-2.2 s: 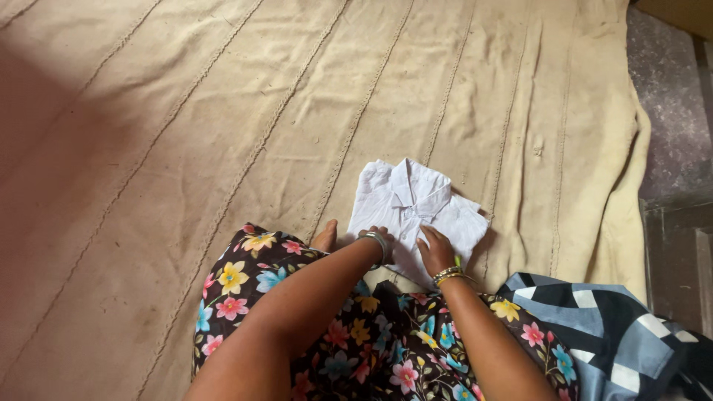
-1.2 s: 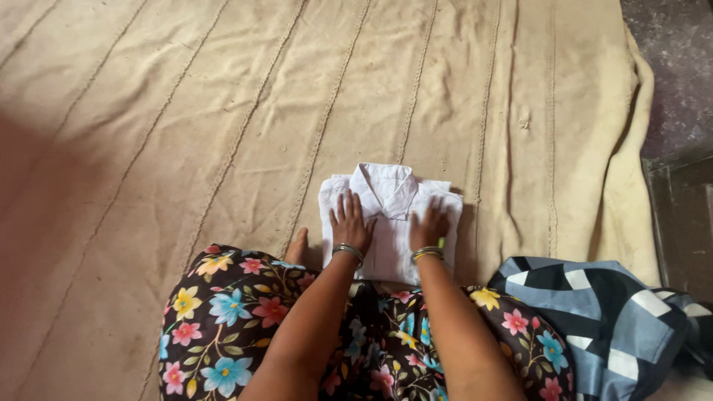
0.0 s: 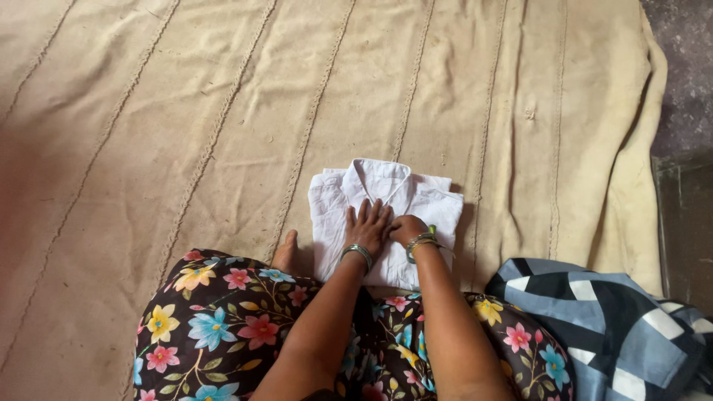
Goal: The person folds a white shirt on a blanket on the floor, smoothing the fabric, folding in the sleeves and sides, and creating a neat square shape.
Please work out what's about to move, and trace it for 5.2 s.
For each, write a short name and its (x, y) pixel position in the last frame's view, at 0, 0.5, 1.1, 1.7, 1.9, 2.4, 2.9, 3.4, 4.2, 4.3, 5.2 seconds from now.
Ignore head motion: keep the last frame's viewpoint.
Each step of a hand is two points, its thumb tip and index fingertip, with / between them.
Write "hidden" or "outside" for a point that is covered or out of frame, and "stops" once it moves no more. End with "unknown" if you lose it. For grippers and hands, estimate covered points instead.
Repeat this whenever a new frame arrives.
left hand: (389, 225)/(387, 203) (386, 231)/(369, 200) (392, 228)/(372, 199) (392, 229)/(372, 199) (392, 229)/(372, 199) (391, 229)/(371, 200) (392, 229)/(371, 199) (392, 229)/(371, 200) (358, 195)/(338, 176) (348, 192)/(330, 174) (369, 198)/(344, 179)
right hand: (392, 235)/(393, 229) (391, 201)/(414, 182) (418, 195)/(442, 183) (428, 191)/(457, 186) (418, 190)/(452, 186) (422, 190)/(455, 187) (426, 192)/(458, 190) (435, 192)/(467, 196) (379, 203)/(396, 179) stops

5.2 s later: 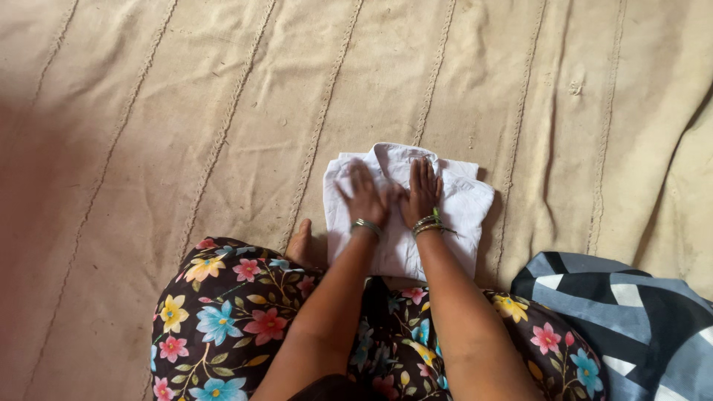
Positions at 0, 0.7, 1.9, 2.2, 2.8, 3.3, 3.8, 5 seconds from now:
left hand: (387, 181)/(361, 161) (392, 211)/(372, 184) (380, 204)/(354, 182) (371, 188)/(345, 171) (383, 180)/(357, 159) (394, 213)/(385, 198) (388, 217)/(377, 204) (389, 211)/(370, 186)
right hand: (399, 186)/(417, 160) (417, 207)/(450, 190) (417, 199)/(436, 181) (450, 187)/(482, 178) (412, 179)/(443, 158) (418, 187)/(449, 168) (394, 238)/(400, 206) (384, 202)/(410, 175)

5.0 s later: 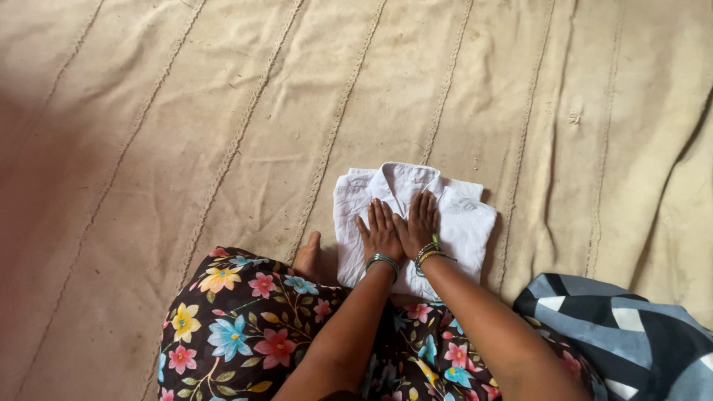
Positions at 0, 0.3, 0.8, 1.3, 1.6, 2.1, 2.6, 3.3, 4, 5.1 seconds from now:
left hand: (398, 223)/(382, 199) (409, 229)/(382, 203) (399, 238)/(384, 210) (404, 233)/(380, 210) (401, 236)/(380, 207) (399, 232)/(375, 209) (394, 238)/(378, 213) (403, 244)/(396, 217) (410, 246)/(400, 224) (403, 237)/(389, 208)
right hand: (395, 215)/(420, 190) (405, 196)/(440, 177) (380, 235)/(378, 205) (375, 201)/(377, 170) (387, 227)/(382, 199) (376, 200)/(374, 172) (387, 243)/(393, 214) (407, 244)/(420, 218) (442, 236)/(448, 224) (411, 243)/(429, 216)

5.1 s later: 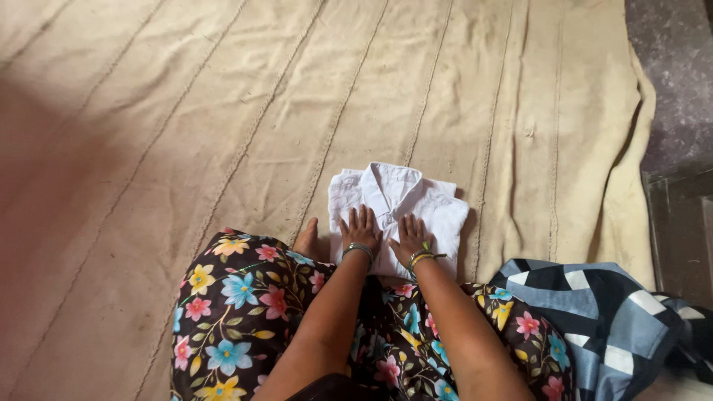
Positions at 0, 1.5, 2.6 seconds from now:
left hand: (381, 230)/(368, 206) (393, 267)/(384, 232) (382, 274)/(377, 258)
right hand: (389, 239)/(404, 215) (395, 268)/(398, 232) (396, 269)/(400, 228)

